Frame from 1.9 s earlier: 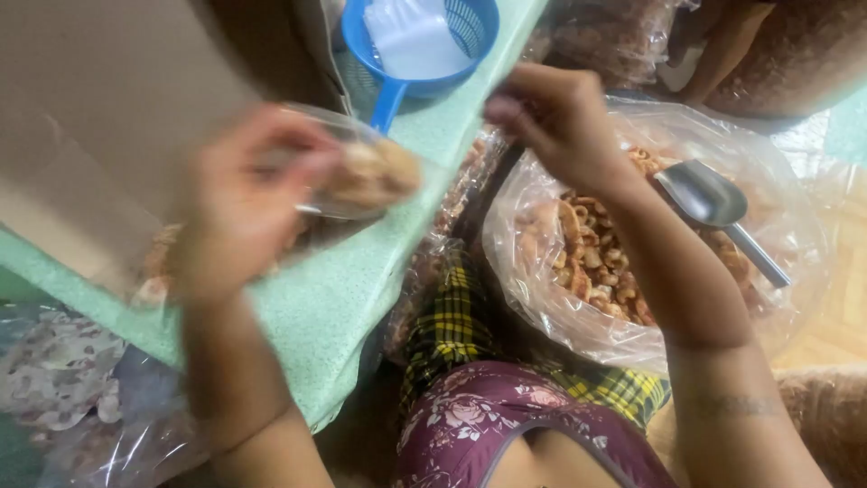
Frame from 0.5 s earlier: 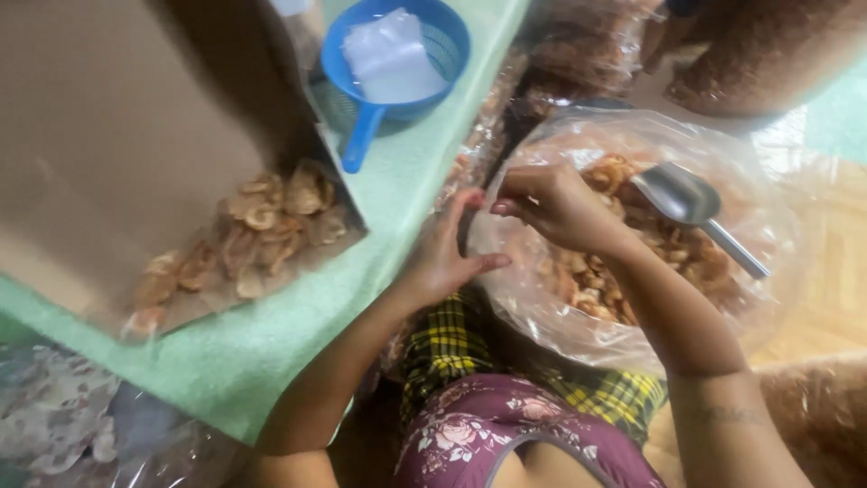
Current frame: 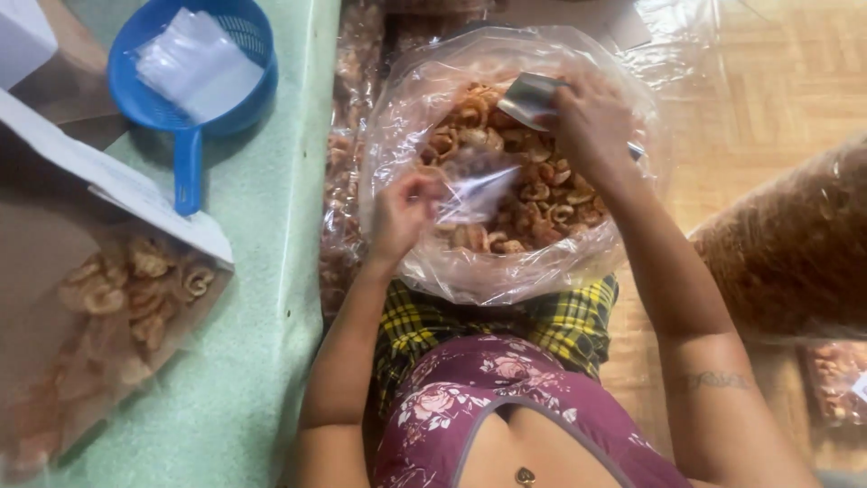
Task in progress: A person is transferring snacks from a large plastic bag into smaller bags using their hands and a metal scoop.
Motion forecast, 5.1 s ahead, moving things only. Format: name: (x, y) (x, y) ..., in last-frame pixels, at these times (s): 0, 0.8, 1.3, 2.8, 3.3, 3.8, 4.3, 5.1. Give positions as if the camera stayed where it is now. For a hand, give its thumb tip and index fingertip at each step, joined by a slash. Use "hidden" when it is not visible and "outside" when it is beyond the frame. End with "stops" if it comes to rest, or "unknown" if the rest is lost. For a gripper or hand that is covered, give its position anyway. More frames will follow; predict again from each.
metal scoop: (542, 104) (531, 207) (502, 235) (479, 203) (496, 186) (542, 168) (555, 180) (483, 216)
small clear snack bag: (471, 192) (391, 260) (382, 266) (351, 282) (347, 258) (427, 242) (397, 250) (374, 272)
left hand: (443, 191)/(443, 199) (379, 222)/(377, 228) (366, 225)/(369, 236) (350, 238)/(363, 244) (348, 251)/(344, 237) (402, 221)/(421, 233) (385, 222)/(383, 209) (363, 239)/(367, 238)
right hand: (537, 125)/(555, 104) (576, 225)/(576, 218) (549, 248)/(540, 241) (505, 232)/(506, 219) (519, 219)/(521, 207) (567, 204)/(562, 187) (580, 212)/(580, 199) (457, 156)/(463, 152)

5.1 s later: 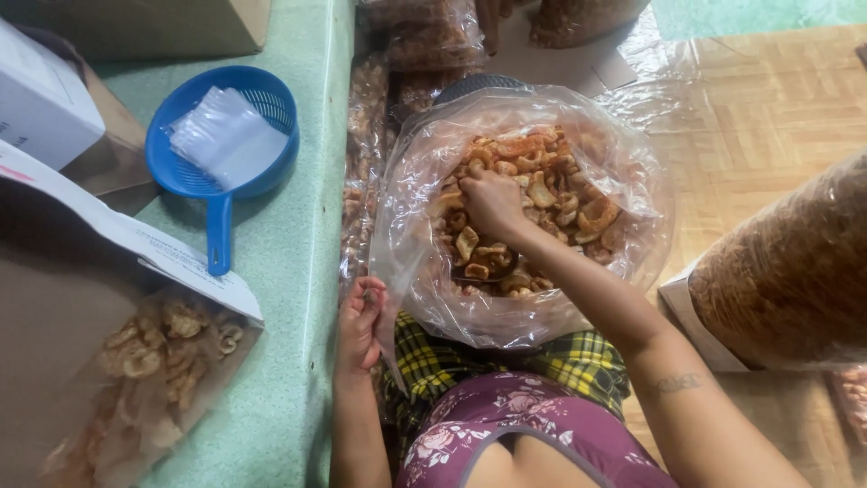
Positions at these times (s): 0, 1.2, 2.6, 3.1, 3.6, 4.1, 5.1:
metal scoop: (488, 263) (488, 263) (488, 263) (488, 263) (489, 258) (500, 250) (593, 211)
small clear snack bag: (387, 319) (451, 272) (491, 186) (472, 231) (428, 233) (432, 233) (475, 197)
long pork rind piece: (469, 174) (516, 191) (491, 173) (450, 220) (413, 227) (418, 227) hidden
left hand: (376, 287)/(380, 286) (425, 257)/(441, 261) (409, 216)/(423, 206) (412, 205)/(422, 194) (376, 209)/(388, 209) (379, 202)/(403, 203) (412, 186)/(428, 176)
right hand: (462, 200)/(467, 197) (544, 183)/(549, 183) (530, 206)/(513, 161) (504, 267)/(474, 232) (531, 274)/(532, 255) (532, 272)/(533, 252) (653, 231)/(649, 216)

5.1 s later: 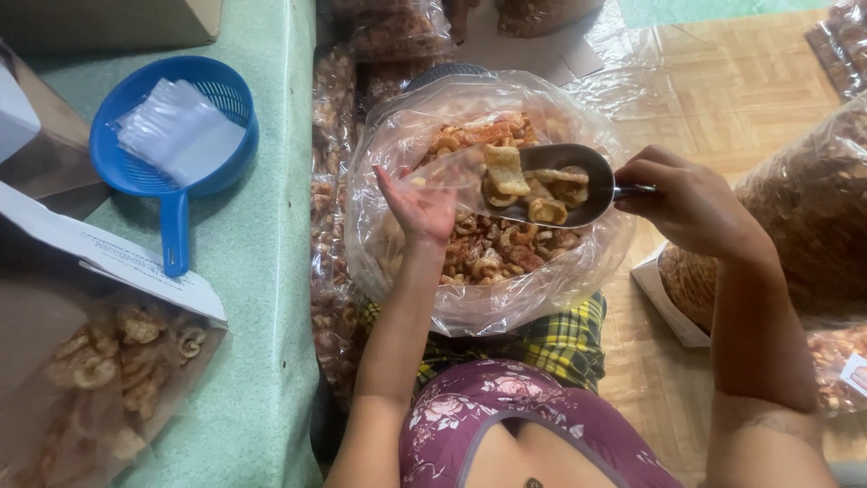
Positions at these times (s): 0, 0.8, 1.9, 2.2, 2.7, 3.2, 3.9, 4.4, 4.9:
metal scoop: (558, 186) (529, 158) (550, 179) (484, 232) stops
small clear snack bag: (444, 179) (457, 178) (458, 175) (470, 168) (483, 174) (488, 168) (468, 176) (479, 166) (464, 163)
left hand: (378, 168)/(397, 161) (406, 168)/(445, 163) (404, 178)/(429, 178) (412, 180)/(433, 186) (450, 186)/(458, 185) (451, 180)/(454, 189) (406, 162)/(435, 190) (428, 169)/(448, 171) (381, 178)/(426, 157)
right hand: (617, 204)/(613, 190) (587, 145)/(591, 146) (622, 179)/(613, 186) (508, 209)/(497, 163) (525, 127)/(524, 134) (530, 141)/(532, 140) (504, 180)/(491, 172) (517, 162)/(526, 164) (517, 129)/(510, 149)

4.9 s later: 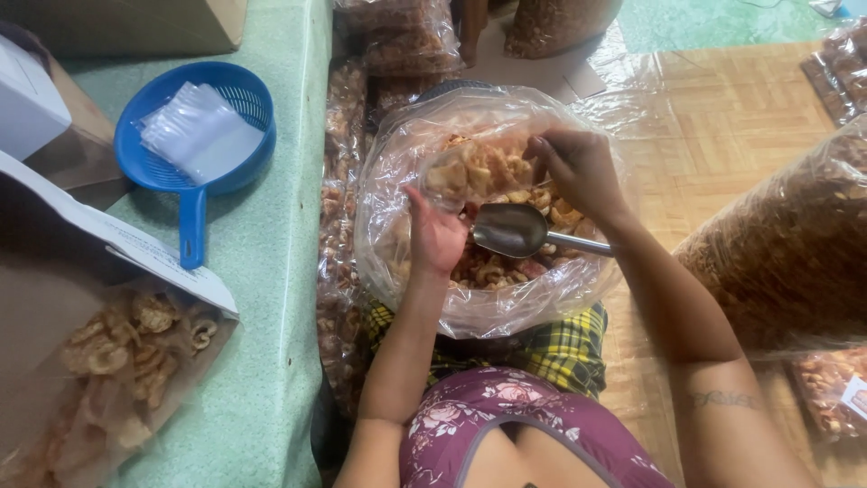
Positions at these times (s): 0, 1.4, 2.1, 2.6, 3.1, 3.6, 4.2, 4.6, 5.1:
small clear snack bag: (477, 172) (456, 199) (457, 195) (463, 195) (464, 201) (485, 180) (491, 155) (475, 178) (468, 183)
left hand: (397, 184)/(440, 166) (399, 191)/(412, 176) (407, 186)/(431, 164) (415, 193)/(443, 174) (409, 189)/(441, 179) (429, 196)/(461, 206) (455, 202)/(454, 196) (455, 199)/(472, 172) (467, 208)/(439, 172)
right hand: (530, 141)/(521, 161) (479, 218)/(475, 209) (483, 210)/(485, 182) (493, 216)/(484, 201) (502, 204)/(482, 187) (499, 182)/(512, 178) (530, 103)/(536, 110) (502, 169)/(491, 144) (520, 205)/(497, 183)

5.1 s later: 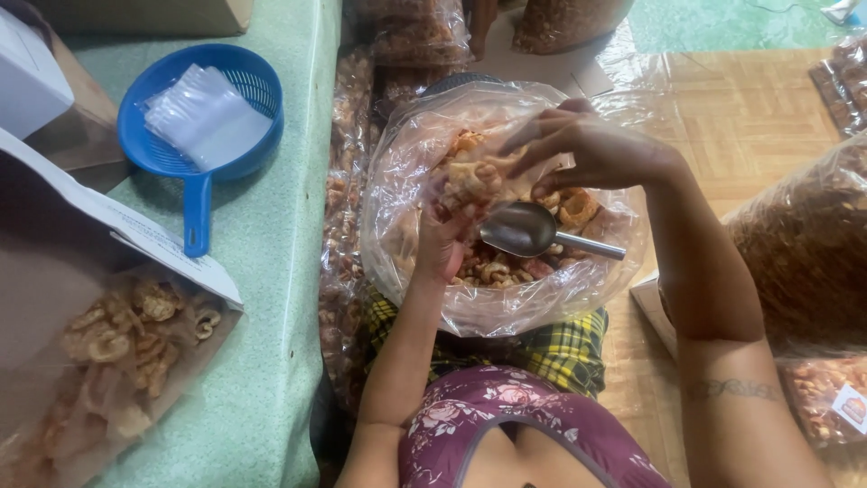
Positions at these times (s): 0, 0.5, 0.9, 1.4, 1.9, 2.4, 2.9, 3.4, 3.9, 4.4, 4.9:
small clear snack bag: (477, 179) (475, 178) (481, 172) (487, 170) (481, 168) (489, 173) (482, 186) (486, 191) (497, 204) (486, 209) (467, 200)
curled pork rind piece: hidden (491, 166) (508, 143) (534, 119) (575, 108) hidden hidden hidden hidden hidden hidden
left hand: (475, 204)/(447, 167) (465, 205)/(440, 177) (450, 200)/(441, 179) (452, 204)/(442, 187) (445, 201)/(437, 183) (462, 208)/(441, 188) (473, 207)/(450, 185) (462, 210)/(455, 183) (430, 196)/(454, 188) (434, 193)/(464, 190) (427, 171)/(468, 174)
right hand: (530, 204)/(507, 181) (521, 204)/(499, 184) (552, 159)/(523, 150) (588, 124)/(550, 117) (630, 115)/(595, 111) (547, 158)/(538, 156) (505, 193)/(503, 175) (511, 184)/(515, 163) (524, 175)/(518, 172) (533, 223)/(515, 215) (480, 167)/(475, 173)

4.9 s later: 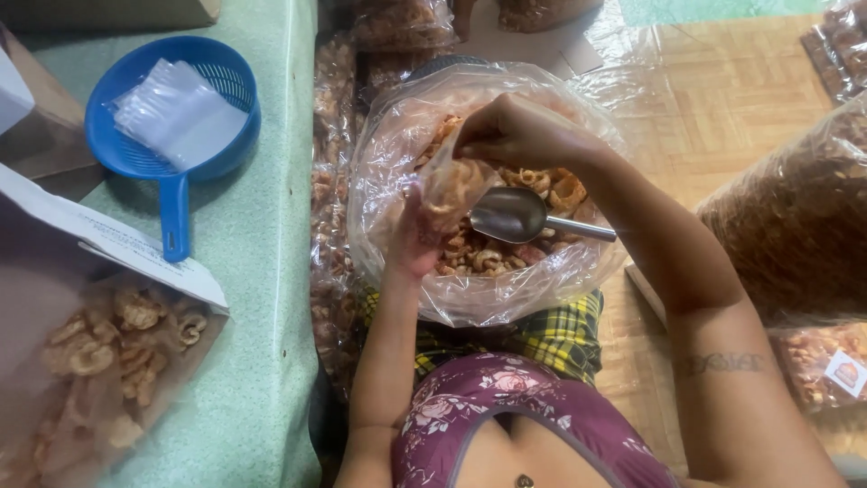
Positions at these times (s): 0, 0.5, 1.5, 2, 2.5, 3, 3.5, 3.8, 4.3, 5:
small clear snack bag: (452, 187) (380, 197) (394, 200) (440, 201) (454, 192) (459, 187) (449, 196) (446, 200) (449, 202) (457, 206)
orange pork rind piece: hidden hidden (489, 127) (509, 177) (499, 153) hidden hidden hidden hidden hidden
left hand: (409, 159)/(453, 160) (351, 210)/(358, 199) (357, 219)/(373, 202) (406, 213)/(403, 195) (419, 205)/(416, 181) (422, 206)/(412, 181) (377, 199)/(412, 166) (366, 202)/(401, 173) (382, 190)/(413, 181) (409, 194)/(430, 188)
right hand: (464, 153)/(459, 159) (498, 147)/(497, 150) (489, 123)/(490, 127) (529, 184)/(524, 176) (503, 177)/(488, 164) (518, 157)/(520, 160) (478, 183)/(474, 168) (493, 193)/(488, 195) (508, 206)/(486, 207) (508, 203)/(471, 200)

